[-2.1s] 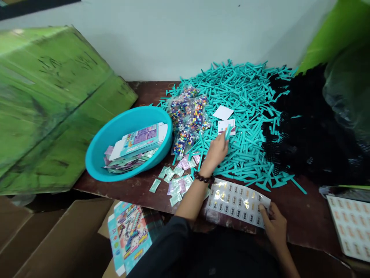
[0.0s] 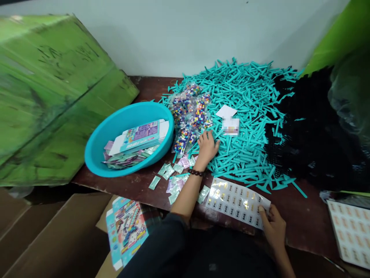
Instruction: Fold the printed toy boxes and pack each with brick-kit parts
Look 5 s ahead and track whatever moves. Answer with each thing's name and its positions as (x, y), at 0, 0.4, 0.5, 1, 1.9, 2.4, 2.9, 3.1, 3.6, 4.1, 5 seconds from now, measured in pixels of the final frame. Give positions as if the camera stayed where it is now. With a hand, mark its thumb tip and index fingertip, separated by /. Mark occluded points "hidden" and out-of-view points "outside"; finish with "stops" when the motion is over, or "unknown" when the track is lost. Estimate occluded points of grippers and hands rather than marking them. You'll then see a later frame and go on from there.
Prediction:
teal plastic tool: hidden (191, 168) (191, 168) (233, 129) hidden hidden hidden hidden hidden hidden hidden
left hand: (216, 140)/(211, 133) (192, 168)/(188, 171) (194, 169)/(190, 172) (239, 146)/(237, 144) (199, 176)/(198, 164) (203, 169)/(196, 159) (202, 163)/(194, 153) (203, 162)/(197, 152) (204, 162)/(203, 154) (204, 161)/(203, 153) (204, 162)/(201, 158)

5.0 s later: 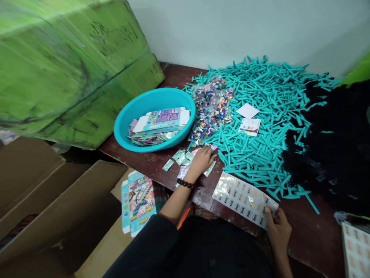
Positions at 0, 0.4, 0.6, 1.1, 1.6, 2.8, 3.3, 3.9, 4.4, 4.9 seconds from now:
left hand: (216, 155)/(213, 151) (214, 163)/(213, 159) (210, 160)/(208, 157) (206, 151)/(203, 144) (207, 153)/(203, 143) (211, 146)/(209, 139) (205, 141)/(208, 134) (207, 140)/(207, 133) (207, 132)/(206, 131) (207, 134)/(208, 132)

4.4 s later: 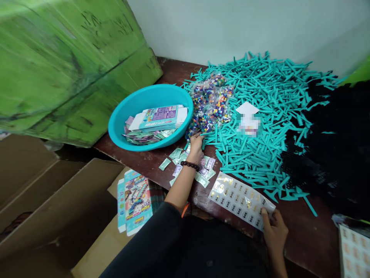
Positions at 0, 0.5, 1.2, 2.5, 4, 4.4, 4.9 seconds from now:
left hand: (205, 131)/(204, 130) (205, 133)/(206, 131) (199, 149)/(198, 151) (201, 144)/(203, 141) (183, 160)/(178, 152) (181, 154)/(174, 150) (177, 154)/(175, 153)

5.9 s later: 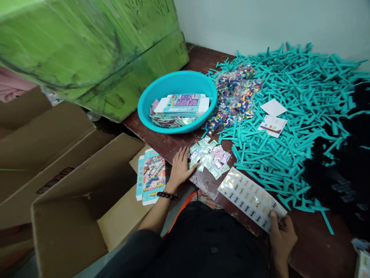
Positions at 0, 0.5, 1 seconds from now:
left hand: (197, 162)/(189, 147) (189, 166)/(187, 157) (220, 158)/(218, 147)

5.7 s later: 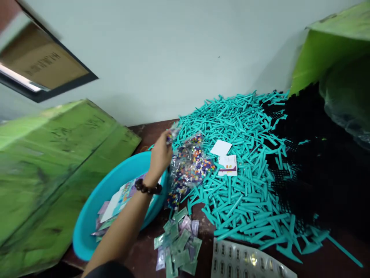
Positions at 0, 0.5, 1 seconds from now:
clear bag of colorful bricks: (173, 134) (182, 163) (178, 169)
left hand: (171, 145)/(172, 131) (200, 189)/(195, 164) outside/(245, 268)

